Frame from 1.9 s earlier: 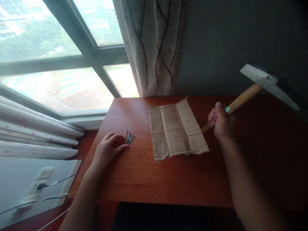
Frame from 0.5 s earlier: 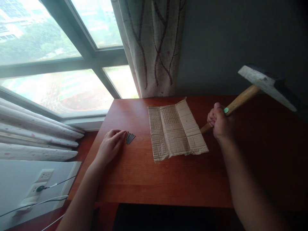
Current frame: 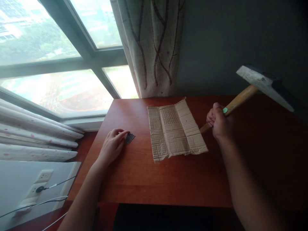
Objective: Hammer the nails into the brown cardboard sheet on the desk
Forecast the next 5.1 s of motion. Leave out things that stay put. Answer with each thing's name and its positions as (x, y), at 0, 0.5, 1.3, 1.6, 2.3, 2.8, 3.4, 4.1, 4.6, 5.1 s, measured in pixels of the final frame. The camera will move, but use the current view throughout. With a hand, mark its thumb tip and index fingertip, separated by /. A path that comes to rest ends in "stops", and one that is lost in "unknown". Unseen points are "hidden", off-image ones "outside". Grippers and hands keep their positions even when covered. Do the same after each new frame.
hammer with wooden handle: (241, 99) (241, 99) (240, 99) (241, 98) (240, 98) (240, 98) (241, 98) (240, 98) (207, 102) (202, 112)
dark metal nail: (127, 137) (126, 136) (126, 135) (138, 130) (180, 115) (177, 118) (178, 118) stops
left hand: (125, 138)/(129, 133) (125, 136)/(125, 137) (127, 135)/(125, 138) (127, 135)/(124, 138) (179, 116)/(179, 115) (177, 119)/(178, 118) (177, 119)/(178, 119) (177, 120)/(179, 121) stops
right hand: (214, 103)/(216, 119) (215, 103)/(217, 119) (214, 103)/(217, 119) (215, 102)/(217, 119) (215, 102)/(216, 119) (215, 102)/(217, 119) (215, 102)/(217, 118) (215, 101)/(217, 119) (211, 113)/(211, 122) (216, 121)/(227, 132)

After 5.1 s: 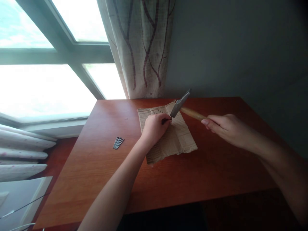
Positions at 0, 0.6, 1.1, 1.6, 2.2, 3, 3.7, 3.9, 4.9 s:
hammer with wooden handle: (192, 113) (194, 111) (192, 112) (190, 115) (192, 113) (192, 116) (190, 117) (190, 117) (188, 120)
left hand: (168, 121)/(172, 121) (168, 122)/(172, 121) (168, 121)/(171, 121) (168, 121)/(171, 122) (169, 122)/(171, 123) (168, 136)/(166, 125) stops
right hand: (204, 120)/(213, 130) (203, 120)/(214, 131) (202, 120)/(213, 131) (199, 122)/(213, 132) (201, 123)/(213, 133) (202, 125)/(213, 136) (199, 126)/(212, 136) (199, 125)/(212, 136) (197, 127)/(211, 138)

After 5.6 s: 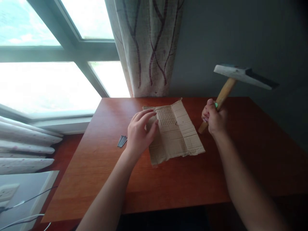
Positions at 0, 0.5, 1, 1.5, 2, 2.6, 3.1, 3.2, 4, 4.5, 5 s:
hammer with wooden handle: (223, 94) (228, 98) (196, 102) (197, 99) (193, 99) (216, 95) (225, 98) stops
left hand: (157, 121)/(158, 114) (147, 114)/(149, 117) (156, 120)/(164, 121) (156, 121)/(164, 122) (157, 123)/(162, 122) (153, 118)/(160, 119) stops
right hand: (210, 100)/(211, 115) (205, 106)/(206, 119) (187, 115)/(189, 122) (187, 114)/(187, 119) (186, 113)/(190, 121) (201, 107)/(203, 118) (207, 106)/(208, 121) (207, 106)/(208, 121) (206, 106)/(207, 121) (204, 107)/(204, 122) (203, 107)/(204, 123)

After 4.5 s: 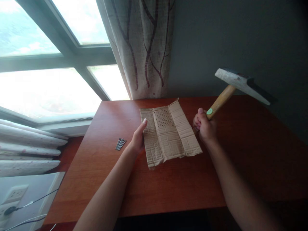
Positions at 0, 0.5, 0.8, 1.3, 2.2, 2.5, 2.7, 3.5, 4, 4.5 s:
hammer with wooden handle: (222, 99) (221, 100) (224, 100) (233, 104) (233, 99) (231, 99) stops
left hand: (147, 120)/(161, 120) (146, 119)/(160, 118) (146, 117)/(161, 117) (146, 117)/(162, 118) (140, 115)/(155, 116) (124, 115)/(126, 113) (120, 131)/(119, 131) (122, 145)/(120, 145) (122, 144)/(122, 144) (121, 139)/(120, 140)
right hand: (200, 109)/(201, 124) (199, 109)/(201, 125) (200, 109)/(201, 124) (204, 110)/(201, 125) (209, 106)/(207, 122) (207, 107)/(206, 123) stops

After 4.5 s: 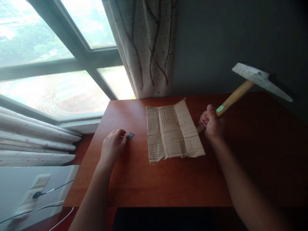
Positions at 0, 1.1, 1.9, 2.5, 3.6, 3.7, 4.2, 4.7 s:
dark metal nail: (127, 135) (127, 135) (154, 118) (174, 119) stops
left hand: (127, 135)/(126, 136) (128, 134)/(127, 138) (155, 122)/(152, 118) (172, 119)/(173, 119) (173, 120)/(175, 120) stops

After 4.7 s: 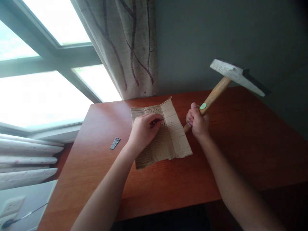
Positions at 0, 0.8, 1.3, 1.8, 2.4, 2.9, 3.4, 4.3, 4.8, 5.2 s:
hammer with wooden handle: (217, 92) (216, 93) (197, 89) (187, 114) (184, 115) (184, 116) (187, 114) (186, 114) (184, 117) (185, 118)
right hand: (193, 103)/(196, 118) (192, 103)/(195, 119) (194, 108)/(198, 116) (198, 128)/(213, 135) (196, 128)/(210, 135) (195, 129)/(210, 136) (196, 129)/(211, 136) (197, 130)/(213, 137) (195, 130)/(211, 138) (195, 132)/(210, 139)

